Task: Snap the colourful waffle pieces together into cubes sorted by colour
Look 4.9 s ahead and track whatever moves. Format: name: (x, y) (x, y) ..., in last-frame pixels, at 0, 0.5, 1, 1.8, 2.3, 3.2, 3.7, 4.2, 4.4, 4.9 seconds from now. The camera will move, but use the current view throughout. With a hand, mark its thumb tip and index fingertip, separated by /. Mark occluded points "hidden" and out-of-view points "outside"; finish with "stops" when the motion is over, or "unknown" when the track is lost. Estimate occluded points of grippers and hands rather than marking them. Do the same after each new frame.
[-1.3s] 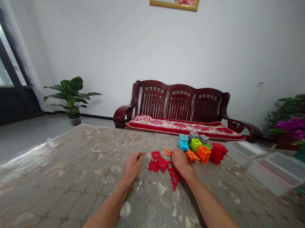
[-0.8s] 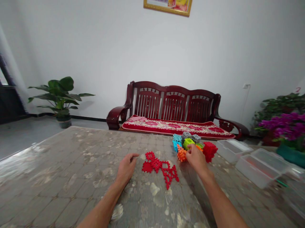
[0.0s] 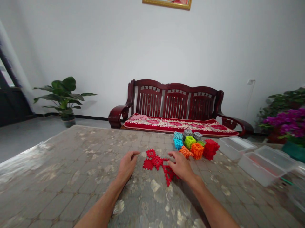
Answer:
red square waffle piece with small hole: (157, 161) (157, 162) (168, 157) (170, 154) (211, 139) (211, 141) (213, 141) (216, 140) (213, 141) (212, 142)
right hand: (170, 161)/(168, 154) (157, 167)/(157, 161) (173, 154)/(169, 153) (171, 157)/(172, 148) (209, 140)/(215, 133) (209, 142)/(215, 137) (212, 142)/(218, 136) (213, 141)/(220, 136) (211, 142)/(218, 136) (209, 145)/(215, 138)

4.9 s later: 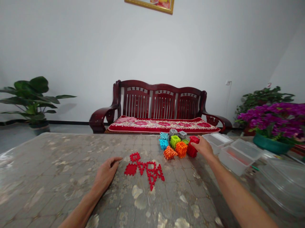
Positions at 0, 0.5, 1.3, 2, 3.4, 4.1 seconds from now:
red square waffle frame with large hole: (151, 167) (151, 167) (143, 166) (152, 165) (166, 143) (194, 137)
right hand: (192, 143)/(197, 136) (170, 157)/(166, 153) (141, 169)/(137, 160) (154, 170)/(151, 164) (168, 147)/(168, 139) (195, 138)/(198, 134)

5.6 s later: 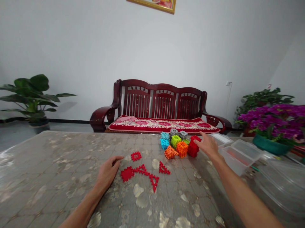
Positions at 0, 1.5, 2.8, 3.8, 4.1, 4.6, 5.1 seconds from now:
red square waffle piece with small hole: (136, 156) (187, 135) (197, 138) stops
solid red square waffle piece: (127, 174) (127, 174) (127, 174) (131, 163) (153, 164) (156, 169) (154, 170)
red triangle waffle piece: (154, 182) (154, 182) (150, 176) (148, 172) stops
right hand: (195, 139)/(199, 132) (184, 137)/(187, 129) (152, 184)/(151, 168) (133, 163)/(133, 166) (156, 158)/(152, 162) (155, 175)/(152, 163) (155, 175)/(152, 165)

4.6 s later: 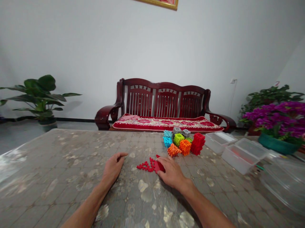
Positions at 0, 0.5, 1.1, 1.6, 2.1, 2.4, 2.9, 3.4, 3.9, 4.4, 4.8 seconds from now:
solid red square waffle piece: (159, 166) (158, 166) (158, 166) (194, 155) (192, 158) (193, 159) (192, 159) (192, 159) (192, 159) (192, 159) (189, 159)
red triangle waffle piece: (158, 157) (158, 157) (158, 157) (158, 157) (158, 157) (158, 157) (159, 158) (162, 164) (165, 160) (162, 159) (164, 161)
right hand: (159, 171)/(156, 160) (158, 172)/(156, 162) (160, 171)/(157, 162) (192, 157)/(195, 153) (192, 160)/(194, 157) (188, 158)/(187, 157) (157, 171)/(152, 162) (165, 168)/(162, 163) (172, 162)/(167, 157) (164, 169)/(158, 162) (190, 161)/(184, 163)

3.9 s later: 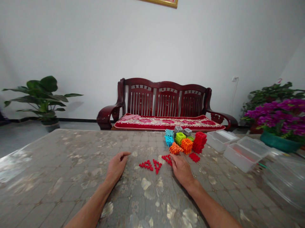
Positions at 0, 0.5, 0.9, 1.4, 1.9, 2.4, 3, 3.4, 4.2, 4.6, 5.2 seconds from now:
solid red square waffle piece: (194, 157) (194, 157) (191, 157) (187, 166) (143, 187) stops
red triangle waffle piece: (168, 159) (164, 158) (166, 160) (166, 160) (166, 160) (166, 160) (166, 160) (166, 160) (166, 161) (164, 162) (184, 165)
red triangle waffle piece: (157, 166) (157, 166) (157, 166) (157, 166) (157, 166) (157, 169) (158, 172) (157, 169) (160, 164) (159, 163) (181, 166)
right hand: (174, 160)/(169, 155) (166, 167)/(161, 161) (192, 159)/(186, 161) (187, 172)/(183, 174) (151, 187)/(144, 184) (162, 171)/(159, 170) (162, 172)/(158, 171) (162, 173)/(158, 168) (168, 167)/(163, 160) (162, 166)/(163, 161) (186, 170)/(182, 164)

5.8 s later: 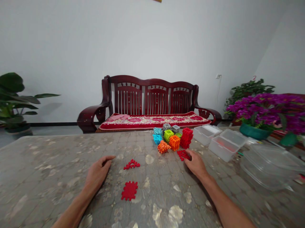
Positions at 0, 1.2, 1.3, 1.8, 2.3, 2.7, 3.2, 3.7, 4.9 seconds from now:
right hand: (186, 159)/(184, 151) (183, 157)/(184, 154) (183, 157)/(185, 154) (184, 157)/(183, 154) (185, 157)/(181, 153) (185, 155)/(181, 150) (163, 170)/(156, 168) (179, 155)/(183, 148) (134, 167)/(129, 161)

